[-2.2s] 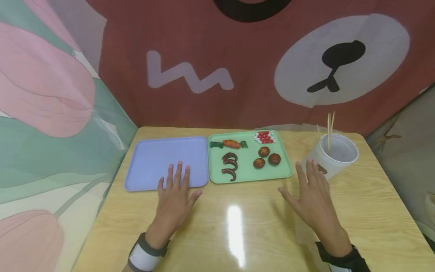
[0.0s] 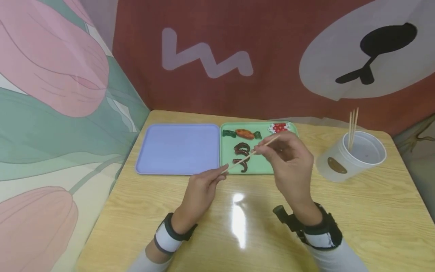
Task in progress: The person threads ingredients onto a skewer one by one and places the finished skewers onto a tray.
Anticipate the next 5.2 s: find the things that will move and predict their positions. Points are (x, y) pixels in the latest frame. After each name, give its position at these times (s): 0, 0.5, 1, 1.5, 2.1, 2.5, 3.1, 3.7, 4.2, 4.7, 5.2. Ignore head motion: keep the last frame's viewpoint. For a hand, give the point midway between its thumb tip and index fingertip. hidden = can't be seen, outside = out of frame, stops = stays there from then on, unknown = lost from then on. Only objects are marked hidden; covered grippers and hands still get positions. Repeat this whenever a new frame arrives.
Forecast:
wooden skewer: (249, 156) (211, 161) (206, 160) (218, 169) (229, 168) (226, 170) (230, 167) (234, 166) (234, 163) (232, 164) (219, 166)
dark red octopus tentacle: (241, 164) (241, 164) (237, 160) (253, 141) (254, 149) (252, 150) (243, 156) (230, 169) (220, 172) (217, 178) (205, 181)
left hand: (228, 172) (200, 183) (196, 186) (203, 191) (204, 191) (205, 192) (207, 186) (210, 186) (211, 185) (210, 188) (199, 192)
right hand: (261, 146) (241, 159) (238, 160) (253, 139) (257, 142) (254, 147) (247, 153) (233, 166) (221, 173) (223, 174) (246, 153)

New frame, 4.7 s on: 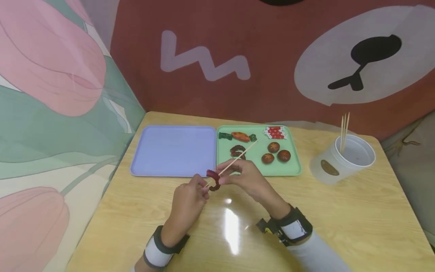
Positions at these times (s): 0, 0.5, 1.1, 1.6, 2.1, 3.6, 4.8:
wooden skewer: (230, 165) (217, 167) (217, 169) (216, 170) (215, 169) (220, 170) (223, 167)
dark red octopus tentacle: (215, 178) (203, 182) (203, 183) (202, 184) (202, 184) (206, 184) (209, 178)
dark red octopus tentacle: hidden (238, 154) (235, 153) (242, 146) (239, 146) (231, 159) (219, 172)
left hand: (207, 189) (197, 193) (198, 195) (195, 196) (195, 195) (196, 193) (198, 187)
right hand: (221, 175) (242, 155) (235, 153) (241, 142) (241, 141) (235, 158) (220, 170)

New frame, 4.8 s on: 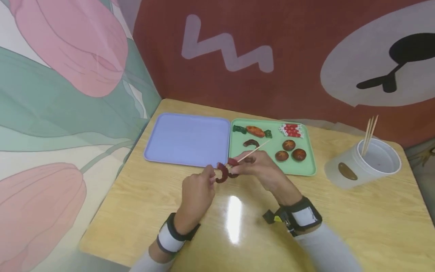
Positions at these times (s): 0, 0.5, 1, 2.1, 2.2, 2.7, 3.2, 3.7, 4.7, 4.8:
wooden skewer: (238, 162) (229, 161) (222, 161) (219, 165) (220, 165) (222, 162) (220, 163) (223, 161) (228, 160) (228, 161)
dark red octopus tentacle: (223, 172) (215, 171) (205, 176) (204, 177) (205, 177) (206, 175) (206, 175) (207, 175) (212, 173) (211, 173)
dark red octopus tentacle: (233, 166) (227, 165) (216, 169) (214, 171) (216, 171) (217, 169) (217, 169) (219, 169) (224, 166) (224, 167)
dark red octopus tentacle: (251, 142) (251, 142) (251, 142) (248, 138) (248, 140) (247, 143) (243, 145) (240, 150) stops
left hand: (212, 179) (207, 180) (196, 185) (195, 188) (197, 186) (199, 184) (198, 184) (198, 184) (203, 180) (204, 181)
right hand: (236, 165) (236, 162) (252, 141) (247, 137) (249, 137) (248, 141) (244, 146) (242, 153) (247, 147) (243, 150)

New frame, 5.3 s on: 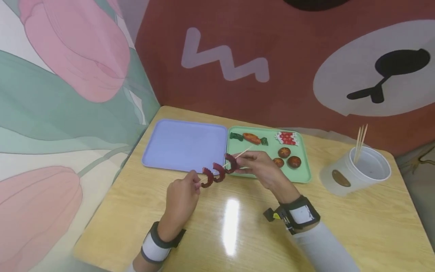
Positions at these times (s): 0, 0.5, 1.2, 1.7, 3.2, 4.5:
wooden skewer: (222, 168) (182, 149) (159, 146) (160, 149) stops
wooden skewer: hidden hidden hidden hidden (331, 135) (250, 148)
dark red octopus tentacle: (209, 177) (175, 160) (157, 152) (157, 156) stops
dark red octopus tentacle: (220, 172) (183, 152) (162, 145) (162, 148) stops
dark red octopus tentacle: (232, 162) (189, 141) (165, 137) (164, 140) (168, 139) (168, 139)
left hand: (199, 185) (169, 172) (152, 163) (150, 166) (247, 163) (229, 175)
right hand: (237, 160) (281, 159) (306, 165) (353, 142) (349, 124) (277, 165)

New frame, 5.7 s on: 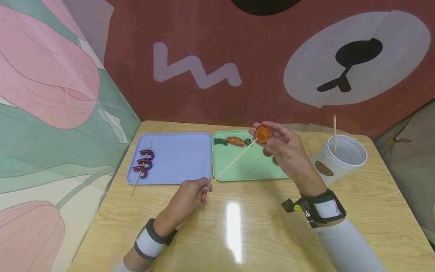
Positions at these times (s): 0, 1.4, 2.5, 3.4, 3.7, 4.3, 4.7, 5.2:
wooden skewer: (231, 165) (233, 162) (237, 147) (219, 148) (218, 151) (222, 153) (231, 162) (236, 165)
brown shiitake mushroom: (263, 134) (262, 132) (233, 156) (209, 168) (207, 172) (210, 174) (218, 179) (221, 181)
brown shiitake mushroom: (276, 160) (276, 160) (276, 160) (276, 160) (276, 158) (281, 150) (272, 136) (264, 134)
left hand: (213, 191) (216, 194) (224, 181) (207, 183) (203, 186) (206, 187) (214, 192) (217, 194)
right hand: (266, 132) (266, 129) (235, 155) (279, 156) (277, 160) (280, 150) (278, 133) (269, 131)

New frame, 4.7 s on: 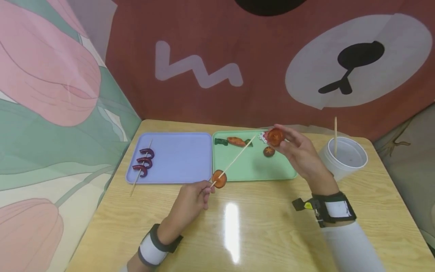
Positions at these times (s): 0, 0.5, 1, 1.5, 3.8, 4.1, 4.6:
wooden skewer: (232, 162) (237, 165) (236, 164) (234, 162) (227, 158) (226, 156) (228, 154)
brown shiitake mushroom: (219, 179) (222, 181) (222, 180) (218, 178) (210, 174) stops
brown shiitake mushroom: (275, 137) (267, 134) (260, 137) (257, 139) (220, 162) stops
left hand: (214, 192) (217, 194) (217, 193) (212, 190) (204, 183) stops
right hand: (279, 134) (271, 132) (264, 135) (260, 139) (264, 153) (264, 155) (265, 149)

